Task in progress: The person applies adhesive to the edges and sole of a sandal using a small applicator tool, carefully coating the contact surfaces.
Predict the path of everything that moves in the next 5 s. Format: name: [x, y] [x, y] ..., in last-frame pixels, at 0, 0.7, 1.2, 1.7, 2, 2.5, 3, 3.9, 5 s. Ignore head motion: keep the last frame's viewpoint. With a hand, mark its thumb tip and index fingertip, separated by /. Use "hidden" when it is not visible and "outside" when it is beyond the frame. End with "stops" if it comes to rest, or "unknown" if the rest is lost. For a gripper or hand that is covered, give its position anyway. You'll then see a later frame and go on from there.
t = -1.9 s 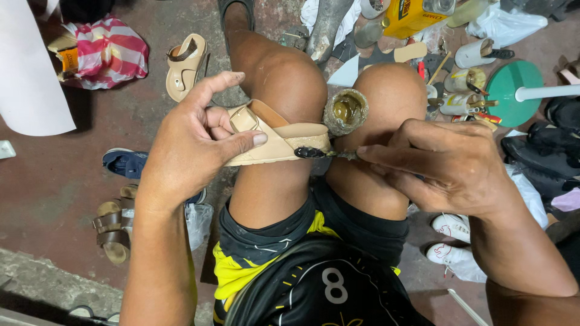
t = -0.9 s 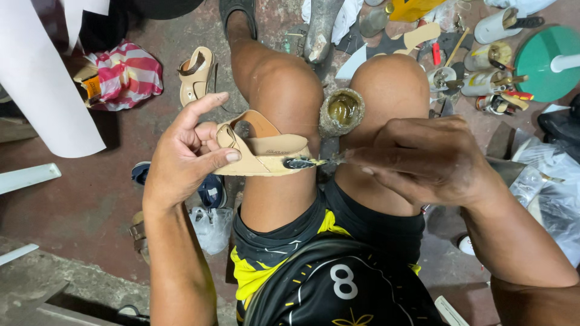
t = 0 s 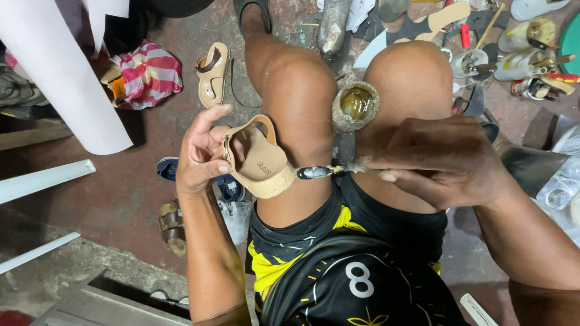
beige thong sandal: [258, 160] [256, 174] [248, 180] [238, 182] [241, 172] [272, 135] [279, 138] [262, 113] [259, 92]
glue-crusted toothbrush applicator: [361, 168] [325, 188] [327, 183] [302, 192] [294, 211] [345, 105] [348, 97] [416, 77] [369, 100]
left hand: [227, 167]/[228, 105] [226, 179]/[232, 121] [221, 173]/[226, 118] [210, 174]/[217, 124] [218, 162]/[218, 112] [252, 130]/[222, 92] [264, 131]/[234, 90] [203, 119]/[212, 91] [189, 130]/[216, 88]
right hand: [380, 177]/[372, 164] [352, 193]/[331, 188] [353, 189]/[330, 178] [324, 202]/[304, 191] [323, 216]/[306, 198] [305, 182]/[353, 148] [307, 156]/[344, 129] [356, 134]/[383, 130] [306, 170]/[336, 126]

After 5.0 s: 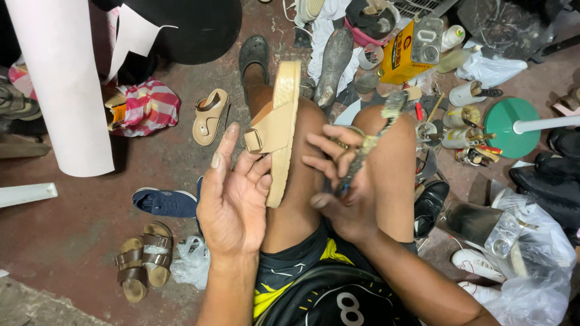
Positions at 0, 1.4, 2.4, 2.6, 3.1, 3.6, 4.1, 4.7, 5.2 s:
beige thong sandal: [276, 133] [247, 166] [258, 162] [265, 158] [267, 160] [263, 160] [266, 160] [263, 160] [261, 160]
glue-crusted toothbrush applicator: [369, 145] [400, 147] [416, 195] [499, 217] [339, 195] [338, 196] [340, 198] [331, 194] [343, 204]
left hand: [215, 158]/[237, 127] [254, 191]/[240, 178] [284, 190]/[258, 179] [289, 187]/[264, 178] [293, 186]/[268, 178] [292, 185]/[266, 177] [296, 187]/[270, 179] [294, 187]/[267, 176] [290, 186]/[264, 179]
right hand: [319, 197]/[339, 165] [403, 167]/[413, 145] [439, 190]/[423, 185] [493, 225]/[463, 203] [348, 210]/[345, 185] [351, 216]/[349, 191] [351, 217]/[349, 192] [339, 211]/[338, 185] [353, 219]/[352, 193]

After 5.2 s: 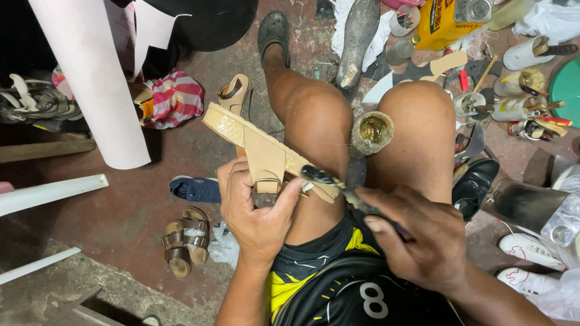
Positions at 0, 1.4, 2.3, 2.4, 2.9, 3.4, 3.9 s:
glue-crusted toothbrush applicator: [356, 199] [393, 166] [303, 169] [303, 172] [347, 163] [336, 177] [344, 185]
left hand: [301, 179]/[271, 174] [303, 180]/[272, 171] [302, 181]/[274, 172] [301, 181]/[273, 173] [296, 174]/[263, 164] [299, 173]/[267, 167] [294, 169]/[262, 161]
right hand: [369, 214]/[366, 187] [383, 198]/[374, 180] [314, 186]/[307, 157] [315, 187]/[307, 160] [361, 190]/[358, 152] [353, 204]/[341, 173] [365, 212]/[352, 182]

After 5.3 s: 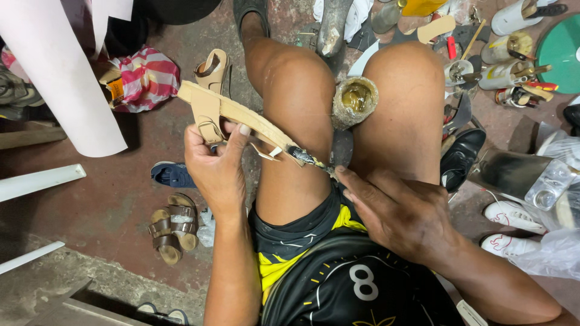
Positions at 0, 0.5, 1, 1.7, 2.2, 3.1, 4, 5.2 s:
beige thong sandal: [237, 120] [243, 122] [246, 124] [248, 121] [250, 120] [247, 118] [239, 122] [261, 154]
glue-crusted toothbrush applicator: [335, 172] [336, 174] [346, 176] [339, 172] [321, 143] [391, 91] [368, 93] [347, 100]
left hand: [244, 125]/[224, 128] [237, 119]/[225, 125] [251, 134]/[225, 122] [256, 127]/[227, 124] [254, 131]/[226, 123] [213, 145]/[219, 122] [199, 168]/[217, 134] [237, 182]/[256, 169]
right hand: [348, 198]/[341, 170] [347, 197]/[339, 171] [358, 199]/[354, 172] [349, 192]/[343, 166] [337, 166]/[332, 139] [387, 134]/[369, 141] [336, 143]/[331, 122] [342, 105]/[314, 129]

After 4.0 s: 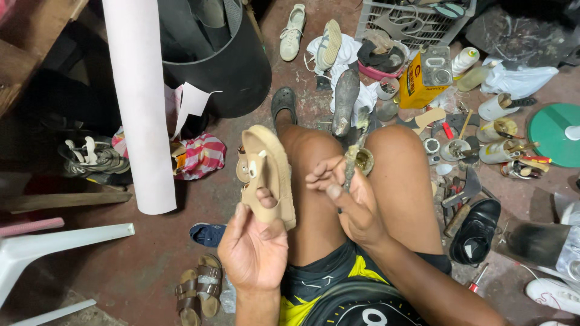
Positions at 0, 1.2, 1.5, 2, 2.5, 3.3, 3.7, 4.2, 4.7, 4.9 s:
beige thong sandal: [267, 177] [282, 200] [296, 203] [293, 190] [311, 206] [299, 208] [306, 216] stops
glue-crusted toothbrush applicator: [353, 156] [345, 164] [361, 161] [373, 195] [368, 190] [288, 191] [343, 190] [345, 214] [346, 210] [352, 202]
left hand: [238, 207]/[252, 184] [263, 221]/[278, 210] [266, 216]/[281, 200] [280, 213]/[287, 196] [283, 220]/[302, 208] [297, 226]/[288, 221] [288, 222]/[287, 220] [286, 216]/[290, 217] stops
right hand: [333, 188]/[331, 176] [341, 168]/[322, 186] [363, 172]/[342, 185] [385, 205]/[380, 191] [348, 213]/[352, 189] [311, 193]/[303, 178] [359, 202]/[356, 182] [366, 220]/[345, 208] [384, 214]/[342, 206] [396, 211]/[353, 196]

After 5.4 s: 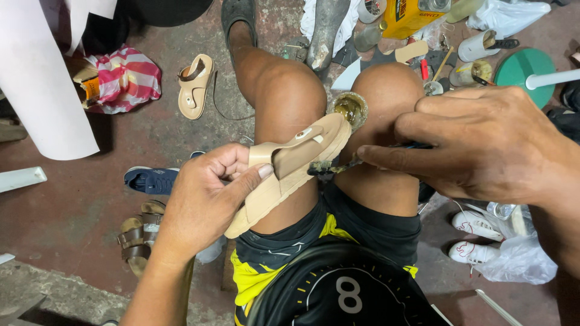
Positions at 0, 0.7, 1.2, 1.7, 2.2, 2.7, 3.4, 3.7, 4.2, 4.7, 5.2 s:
beige thong sandal: [288, 174] [289, 174] [289, 176] [289, 174] [291, 174] [288, 175] [289, 174] [291, 173] [291, 172] [286, 168] [279, 166]
glue-crusted toothbrush applicator: [362, 158] [334, 168] [340, 177] [338, 165] [344, 158] [329, 165] [327, 166] [328, 162] [341, 173] [344, 155] [380, 134]
left hand: [266, 171]/[264, 174] [272, 172]/[266, 173] [269, 174]/[269, 173] [268, 173]/[267, 172] [272, 172]/[272, 170] [277, 175]/[266, 175] [279, 175]/[268, 174] [278, 175]/[267, 173] [272, 169]/[272, 165] [263, 166]/[265, 160] [251, 167]/[253, 163]
right hand: [428, 169]/[365, 148] [389, 172]/[335, 167] [393, 180]/[343, 174] [397, 167]/[338, 160] [403, 153]/[346, 153] [388, 156]/[323, 159] [381, 161]/[317, 164] [373, 157]/[323, 159] [400, 173]/[342, 167] [401, 159]/[350, 150] [434, 151]/[388, 132]

